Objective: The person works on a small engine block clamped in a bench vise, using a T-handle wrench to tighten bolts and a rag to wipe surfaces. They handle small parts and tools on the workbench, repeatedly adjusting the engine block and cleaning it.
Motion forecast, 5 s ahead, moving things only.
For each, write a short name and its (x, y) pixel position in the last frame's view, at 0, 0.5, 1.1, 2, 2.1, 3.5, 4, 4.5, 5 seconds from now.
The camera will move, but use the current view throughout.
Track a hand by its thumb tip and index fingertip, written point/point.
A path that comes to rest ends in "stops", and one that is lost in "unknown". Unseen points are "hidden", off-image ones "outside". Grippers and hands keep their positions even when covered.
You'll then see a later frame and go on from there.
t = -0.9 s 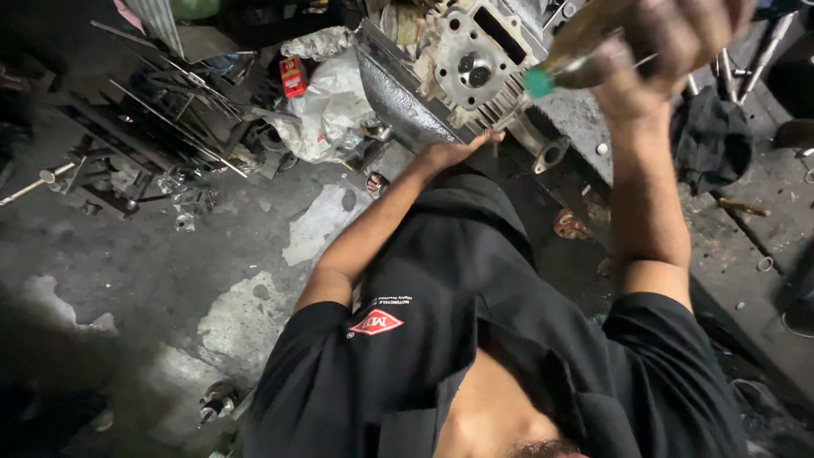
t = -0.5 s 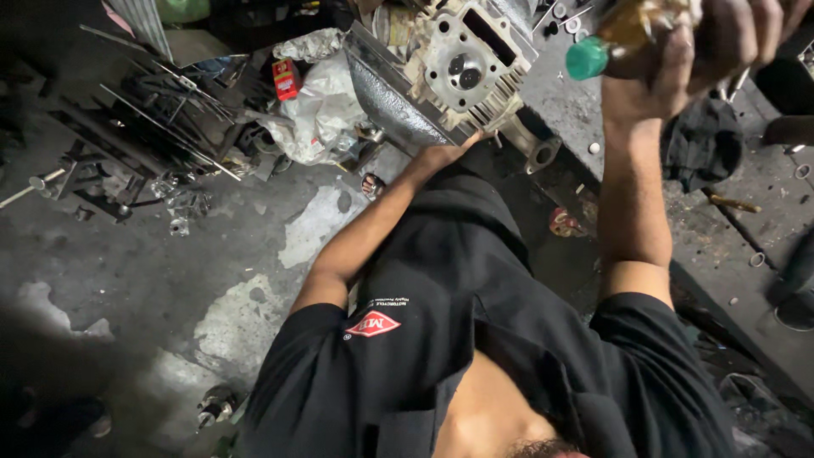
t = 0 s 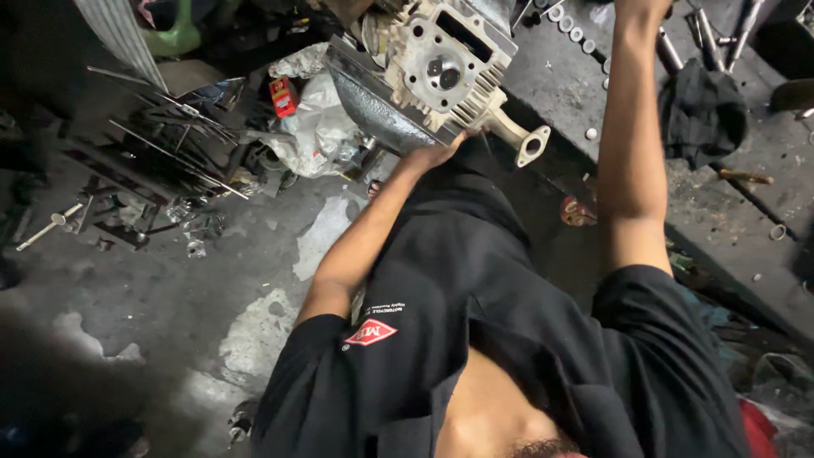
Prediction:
left hand: (484, 124)/(485, 110) (481, 127)/(476, 111) (478, 117)/(480, 103) (466, 100)/(478, 84) (467, 99)/(475, 88) (490, 80)/(528, 67) (494, 73)/(533, 61) (491, 79)/(517, 62) (487, 91)/(516, 76)

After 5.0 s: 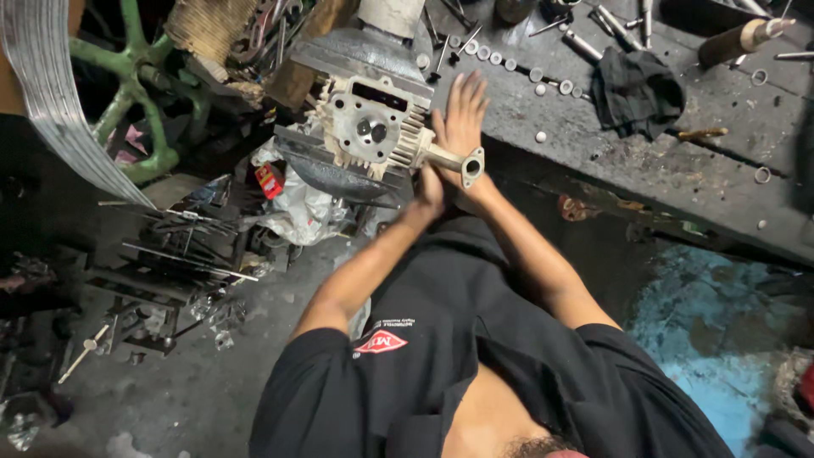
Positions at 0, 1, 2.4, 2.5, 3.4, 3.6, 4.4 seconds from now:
right hand: (430, 99)/(464, 53) (426, 75)/(467, 33) (427, 91)/(452, 50) (426, 101)/(453, 60) (424, 101)/(448, 60) (415, 101)/(435, 58) (417, 120)/(436, 77)

